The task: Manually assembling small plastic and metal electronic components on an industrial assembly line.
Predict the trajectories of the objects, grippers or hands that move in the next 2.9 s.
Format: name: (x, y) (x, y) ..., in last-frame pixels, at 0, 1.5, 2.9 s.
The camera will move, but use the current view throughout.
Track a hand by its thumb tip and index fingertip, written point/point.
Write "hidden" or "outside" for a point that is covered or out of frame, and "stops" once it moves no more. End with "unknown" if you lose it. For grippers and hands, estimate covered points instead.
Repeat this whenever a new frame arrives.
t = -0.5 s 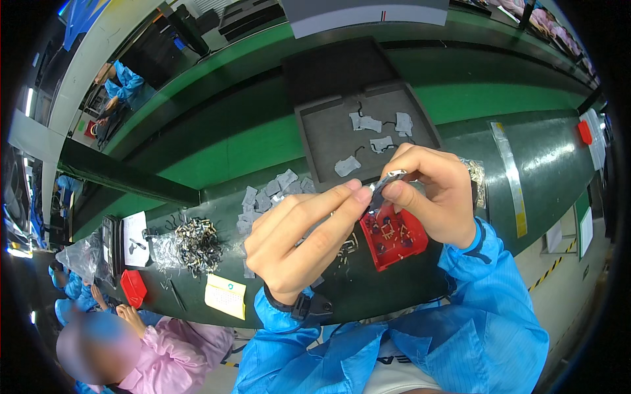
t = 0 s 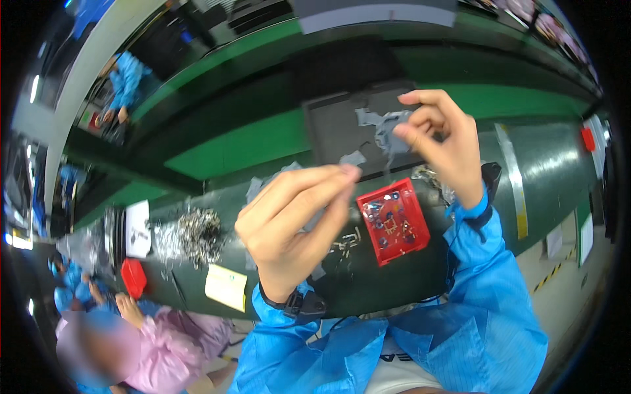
gray plastic component with black wire: (391, 136) hidden (394, 150)
left hand: (339, 187)/(346, 167) outside/(396, 372) (316, 278)/(307, 279)
right hand: (400, 129)/(404, 108) (355, 238)/(348, 232) (356, 275)/(351, 270)

